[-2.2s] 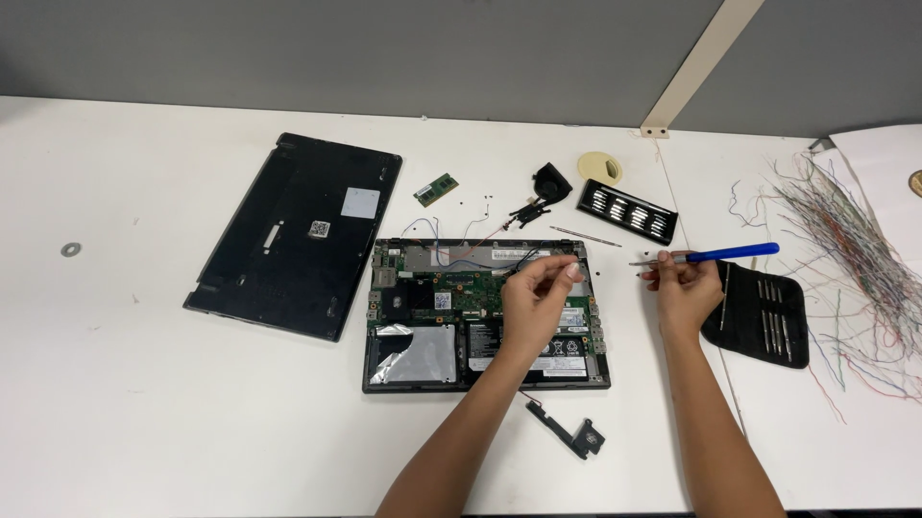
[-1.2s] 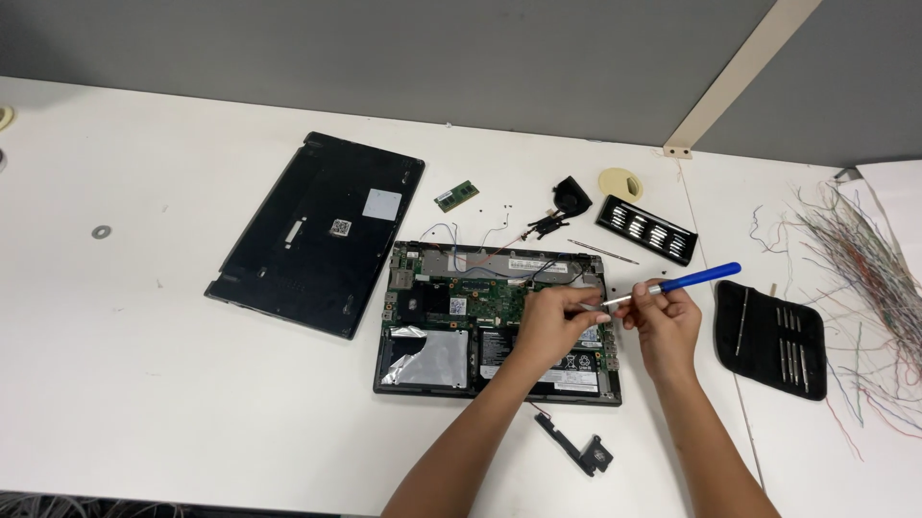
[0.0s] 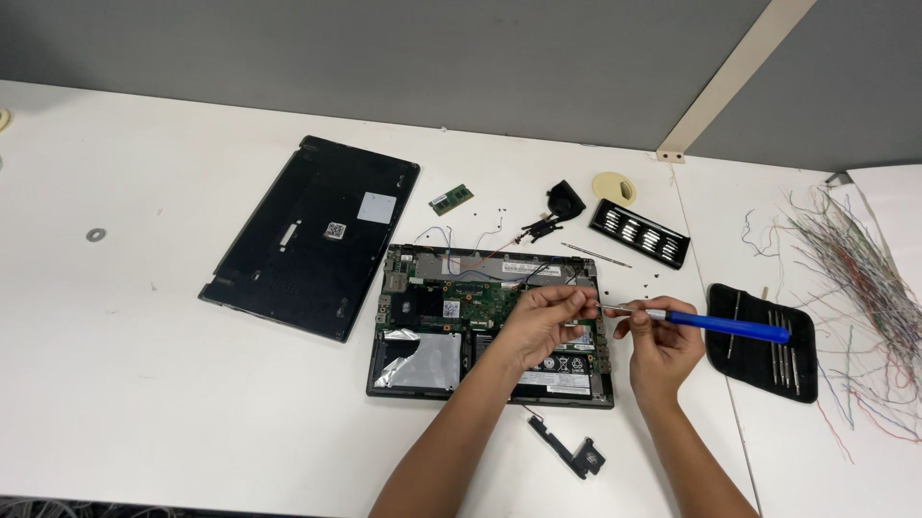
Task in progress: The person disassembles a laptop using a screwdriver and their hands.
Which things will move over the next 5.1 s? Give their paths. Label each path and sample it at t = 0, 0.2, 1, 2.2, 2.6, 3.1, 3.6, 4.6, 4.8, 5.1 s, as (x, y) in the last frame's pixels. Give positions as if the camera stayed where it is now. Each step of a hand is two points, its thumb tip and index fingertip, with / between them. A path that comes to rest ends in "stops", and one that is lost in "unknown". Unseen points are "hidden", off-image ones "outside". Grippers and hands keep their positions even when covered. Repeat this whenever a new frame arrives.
blue-handled screwdriver: (697, 321) (698, 328) (693, 333) (681, 317) (668, 299) (674, 294) (685, 342) (671, 368) stops
left hand: (580, 295)/(593, 296) (584, 302)/(594, 298) (587, 306)/(596, 303) (588, 314)/(589, 311) (588, 303)/(595, 298) (578, 292)/(588, 294) (578, 359)/(582, 353) (576, 376)/(579, 365) stops
right hand: (638, 308)/(646, 303) (639, 312)/(647, 307) (629, 314)/(634, 311) (621, 310)/(622, 308) (642, 294)/(632, 295) (649, 293)/(636, 298) (641, 352)/(637, 354) (619, 366)/(626, 372) stops

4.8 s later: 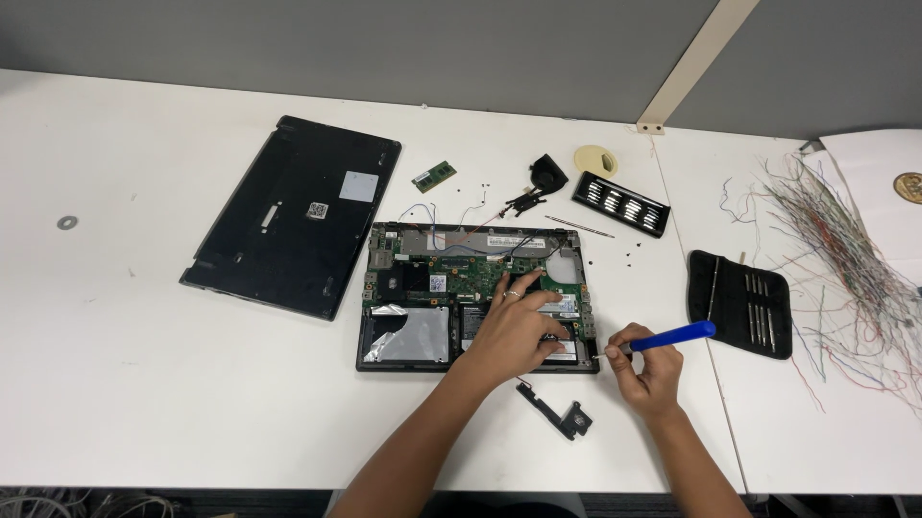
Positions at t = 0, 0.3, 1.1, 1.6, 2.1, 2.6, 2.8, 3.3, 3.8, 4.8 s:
blue-handled screwdriver: (654, 341) (650, 340) (644, 338) (643, 341) (639, 344) (637, 339) (650, 328) (636, 329) stops
left hand: (560, 356)/(563, 344) (560, 355)/(563, 343) (562, 355)/(563, 341) (561, 354)/(563, 342) (561, 354)/(564, 342) (669, 363)/(676, 323) (661, 336)/(679, 320) (651, 340)/(674, 321) (637, 331)/(667, 318) (628, 319)/(669, 313)

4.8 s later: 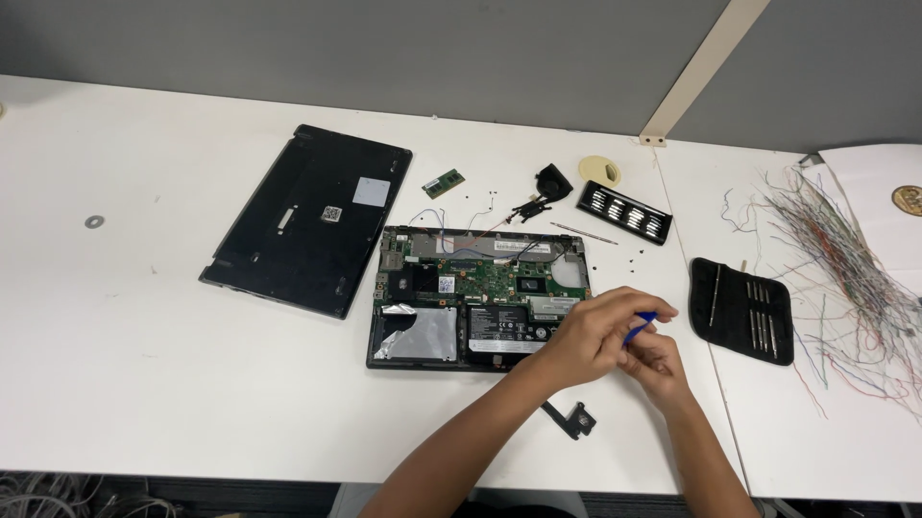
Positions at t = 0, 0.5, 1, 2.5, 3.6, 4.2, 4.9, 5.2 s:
blue-handled screwdriver: (634, 331) (639, 325) (635, 328) hidden (642, 342) (643, 340) (650, 339) (640, 331)
left hand: (628, 320)/(667, 313) (628, 326)/(672, 314) (626, 327)/(667, 309) (640, 329)/(673, 302) (660, 340)/(678, 314) (654, 340)/(676, 326) (634, 335)/(676, 331) (632, 333)/(663, 323)
right hand: (617, 355)/(611, 346) (608, 354)/(614, 340) (614, 355)/(616, 338) (627, 350)/(625, 340) (628, 350)/(626, 337) (614, 350)/(621, 326) (611, 353)/(620, 334) (613, 355)/(616, 348)

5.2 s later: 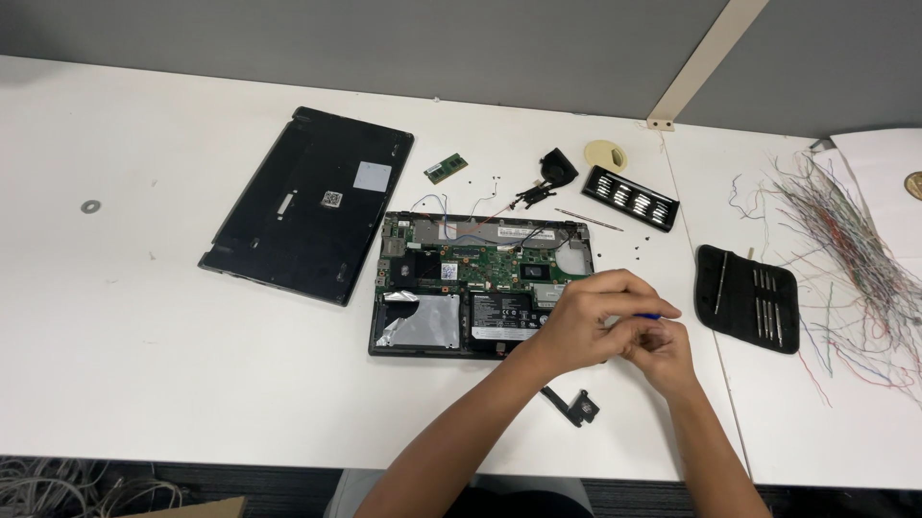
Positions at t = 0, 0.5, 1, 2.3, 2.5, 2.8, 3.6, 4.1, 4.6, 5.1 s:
blue-handled screwdriver: (644, 319) (648, 326) (662, 316) (681, 296) (679, 297) (674, 296) (668, 297) (667, 296) (666, 298) (587, 293)
black laptop speaker module: (568, 407) (568, 407) (568, 407) (484, 299) (486, 301) (481, 309) (475, 294) (492, 304) (532, 303) (535, 307)
left hand: (637, 321)/(670, 311) (649, 326)/(674, 316) (636, 304)/(678, 274) (484, 301)/(476, 261) (488, 308)/(483, 267) (481, 317)/(470, 287) (475, 294)/(463, 271) (485, 303)/(485, 279) (489, 328)/(527, 287) (473, 282)/(486, 271)
right hand: (615, 343)/(618, 336) (610, 343)/(616, 323) (637, 334)/(636, 321) (673, 306)/(658, 303) (670, 307)/(654, 303) (666, 308)/(651, 303) (658, 309)/(644, 304) (657, 308)/(644, 303) (655, 310)/(644, 309) (544, 354)/(571, 304)

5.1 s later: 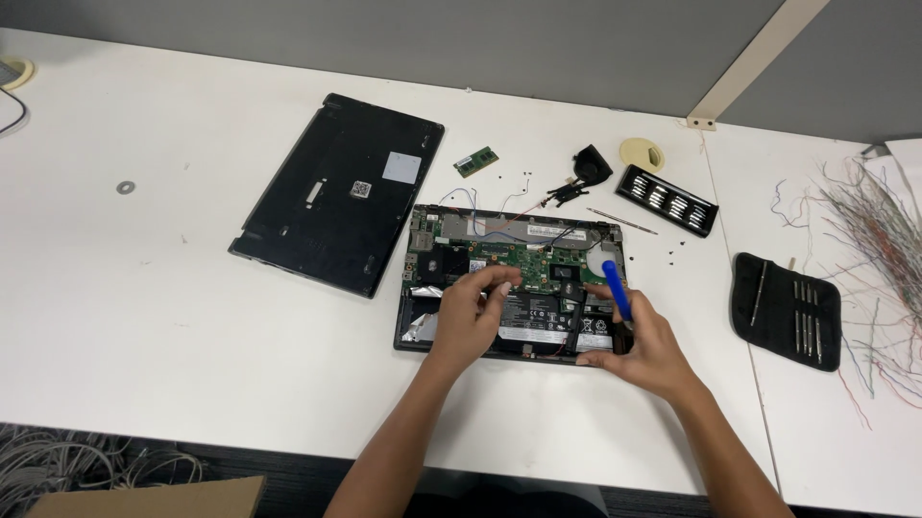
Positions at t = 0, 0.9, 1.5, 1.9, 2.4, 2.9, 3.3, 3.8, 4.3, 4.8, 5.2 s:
blue-handled screwdriver: (622, 302) (595, 310) (598, 315) (604, 320) (604, 314) (602, 308) (599, 307) (597, 311) (598, 308) (593, 297) (585, 291)
black laptop speaker module: (573, 315) (571, 313) (570, 314) (570, 306) (574, 314) (580, 320) (581, 318) (568, 315) (566, 308) (562, 303) (556, 301)
left hand: (505, 285)/(519, 274) (484, 269)/(492, 257) (407, 250)/(407, 236) (427, 253)/(428, 239) (481, 270)/(485, 260) (484, 271)/(488, 261) (488, 272)/(491, 264) (488, 273)/(490, 262) (490, 274)/(492, 264) (495, 276)/(497, 266) (497, 278)/(499, 269)
right hand: (575, 361)/(606, 312) (560, 365)/(581, 304) (560, 359)/(595, 328) (559, 357)/(597, 331) (561, 359)/(603, 326) (563, 365)/(607, 326) (563, 367)/(609, 328) (560, 369)/(601, 331) (558, 360)/(599, 327) (554, 351)/(595, 319) (552, 352)/(585, 313)

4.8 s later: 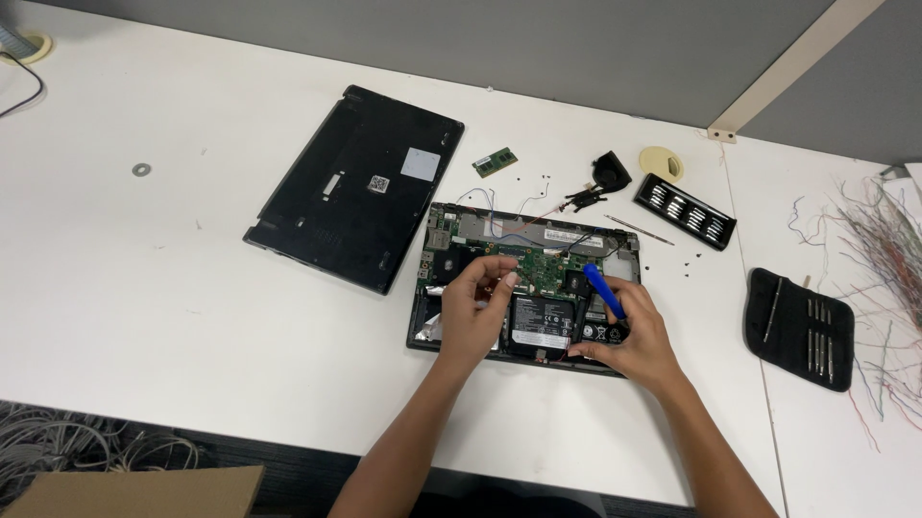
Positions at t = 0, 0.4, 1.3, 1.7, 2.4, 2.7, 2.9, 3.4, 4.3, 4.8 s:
blue-handled screwdriver: (611, 301) (603, 294) (595, 294) (590, 290) (588, 294) (588, 294) (592, 290) (594, 291) (668, 277) (676, 300)
black laptop speaker module: (579, 305) (572, 303) (566, 303) (564, 300) (562, 311) (561, 309) (567, 304) (563, 302) (559, 300) (553, 300)
left hand: (514, 275)/(516, 265) (517, 277)/(518, 268) (517, 278)/(519, 267) (511, 268)/(512, 257) (520, 266)/(540, 257) (512, 264)/(534, 257) (511, 264)/(532, 257) (550, 298)/(549, 270) (550, 294)/(548, 265) (543, 296)/(538, 267)
right hand: (569, 353)/(612, 323) (566, 354)/(602, 317) (560, 354)/(583, 300) (560, 351)/(591, 311) (555, 357)/(597, 317) (553, 353)/(598, 316) (557, 349)/(601, 314) (561, 353)/(598, 317) (662, 274)/(638, 286) (625, 290)/(640, 289)

